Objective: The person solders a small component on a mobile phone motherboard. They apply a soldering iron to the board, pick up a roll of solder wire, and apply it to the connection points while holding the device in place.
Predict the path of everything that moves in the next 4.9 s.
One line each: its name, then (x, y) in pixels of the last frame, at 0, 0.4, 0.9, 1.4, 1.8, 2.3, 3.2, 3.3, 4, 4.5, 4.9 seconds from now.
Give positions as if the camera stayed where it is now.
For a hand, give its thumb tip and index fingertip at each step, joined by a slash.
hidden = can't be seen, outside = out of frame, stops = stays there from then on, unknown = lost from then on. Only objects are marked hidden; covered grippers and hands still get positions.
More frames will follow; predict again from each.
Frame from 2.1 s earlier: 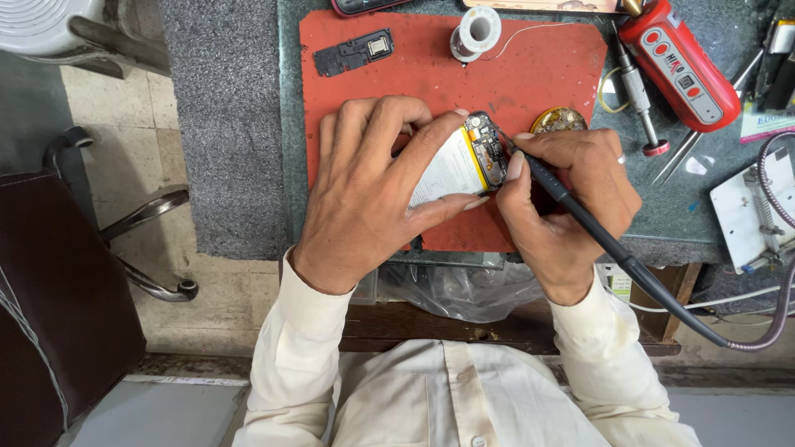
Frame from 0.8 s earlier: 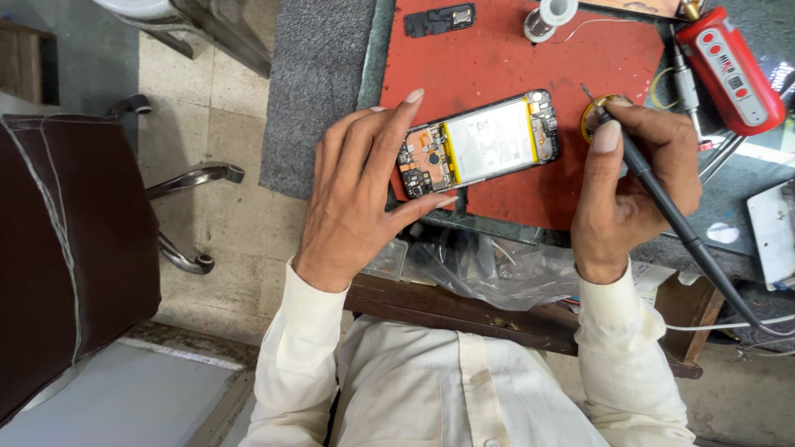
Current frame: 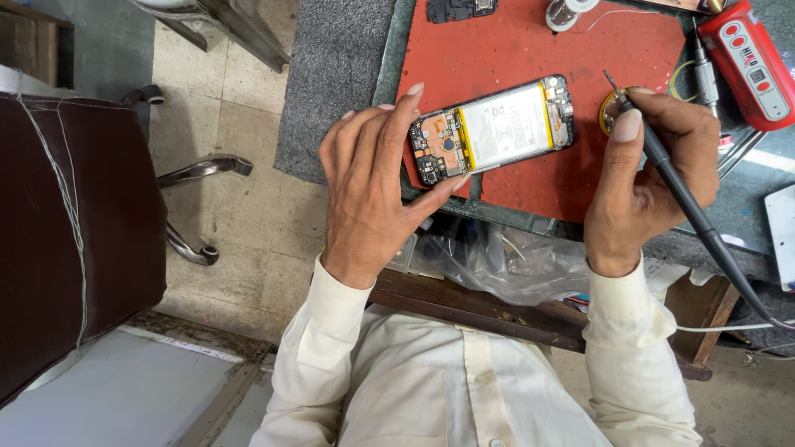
black corded soldering iron: (683, 192) (682, 200) (681, 203) (693, 201) (715, 195) (714, 194) (691, 222) (680, 226) (670, 219) stops
left hand: (464, 183)/(414, 95) (471, 180)/(416, 109) (461, 207)/(419, 156) (496, 260)/(485, 212) (479, 201)/(548, 135) (500, 186)/(525, 92) (520, 167)/(500, 87) (525, 163)/(510, 87) stops
right hand: (632, 113)/(638, 108) (631, 116)/(640, 107) (629, 123)/(637, 115) (644, 121)/(649, 115) (676, 120)/(680, 102) (665, 122)/(666, 111) (609, 161)/(615, 155) (599, 162)/(606, 155) (588, 160)/(595, 148) stops

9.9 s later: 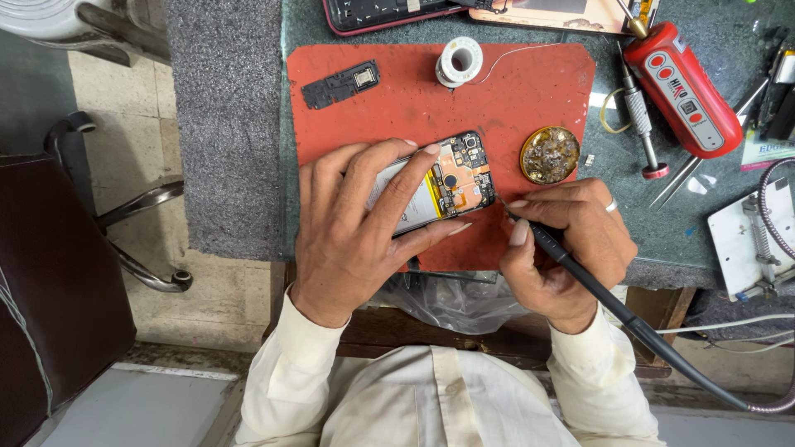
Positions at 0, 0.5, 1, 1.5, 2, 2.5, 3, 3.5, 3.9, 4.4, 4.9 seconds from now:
black corded soldering iron: (596, 289) (598, 288) (595, 287) (594, 286) (621, 290) (646, 272) (668, 276) (631, 255) (608, 268) (604, 251) (594, 260)
white spool of solder wire: (458, 62) (458, 62) (458, 62) (458, 62) (458, 62) (458, 62) (480, 164) (469, 189) (452, 179) (460, 183) (427, 180)
left hand: (459, 225)/(429, 150) (458, 223)/(428, 149) (456, 223)/(427, 150) (456, 222)/(426, 149) (455, 223)/(424, 146) (470, 103)/(466, 53) (498, 182)/(527, 139) (499, 221)/(512, 159) (479, 224)/(484, 136) (484, 228)/(487, 178) (495, 193)/(462, 173)
right hand: (523, 217)/(528, 208) (524, 216)/(528, 207) (522, 216)/(526, 207) (521, 216)/(524, 206) (540, 206)/(548, 200) (610, 211)/(608, 183) (643, 218)/(651, 193) (574, 204)/(604, 214) (563, 213)/(589, 228) (565, 198)/(583, 206) (538, 207)/(571, 213)

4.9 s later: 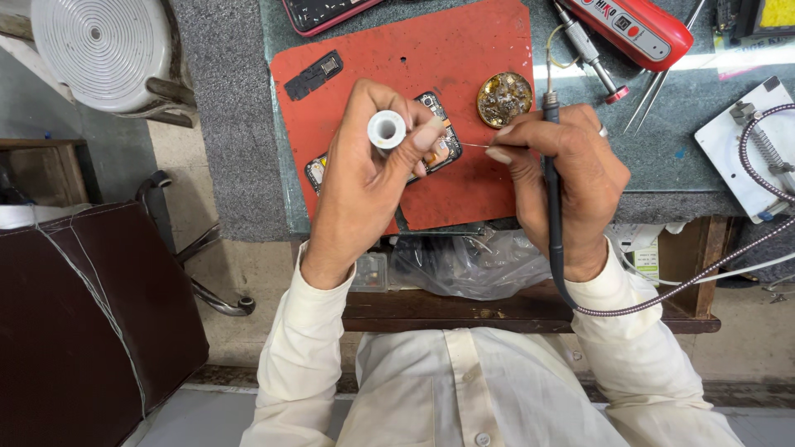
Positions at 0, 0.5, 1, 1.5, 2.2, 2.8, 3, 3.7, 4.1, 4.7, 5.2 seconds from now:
black corded soldering iron: (553, 178) (574, 164) (555, 182) (572, 170) (551, 183) (563, 171) (605, 142) (557, 123) stops
white spool of solder wire: (388, 133) (422, 133) (416, 160) (412, 143) (436, 158) (430, 139) (418, 115) (454, 97) stops
left hand: (438, 127)/(413, 119) (439, 154)/(447, 121) (465, 155)/(418, 135) (427, 157)/(452, 95) (471, 171)/(422, 137) (460, 134)/(454, 125) (456, 98)/(445, 92) (480, 81)/(463, 79) (487, 81)/(467, 81) stops
right hand: (492, 140)/(515, 134) (515, 119)/(543, 117) (489, 147)/(515, 137) (511, 125)/(537, 129) (489, 147)/(516, 142) (504, 130)/(526, 128) (545, 89)/(573, 86) (486, 120)/(529, 60) stops

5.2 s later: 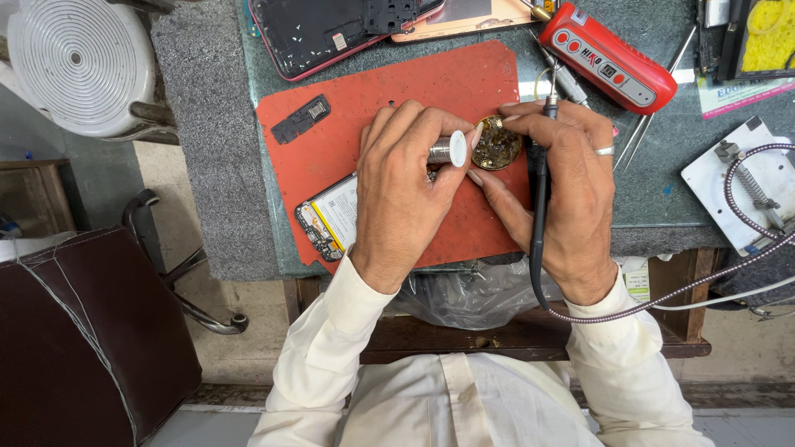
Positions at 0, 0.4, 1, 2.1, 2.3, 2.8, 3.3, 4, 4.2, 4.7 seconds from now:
black corded soldering iron: (543, 181) (543, 180) (544, 182) (558, 245) (558, 249) (555, 263) (554, 265) stops
white spool of solder wire: (447, 150) (450, 149) (445, 151) (406, 227) stops
left hand: (477, 139)/(461, 138) (476, 140)/(461, 137) (477, 140)/(461, 135) (423, 206)/(415, 196) stops
right hand: (476, 174)/(513, 124) (477, 172)/(514, 124) (477, 168)/(518, 131) (496, 198)/(507, 185) (487, 207)/(498, 194) (474, 213)/(481, 200) (470, 214)/(476, 199) stops

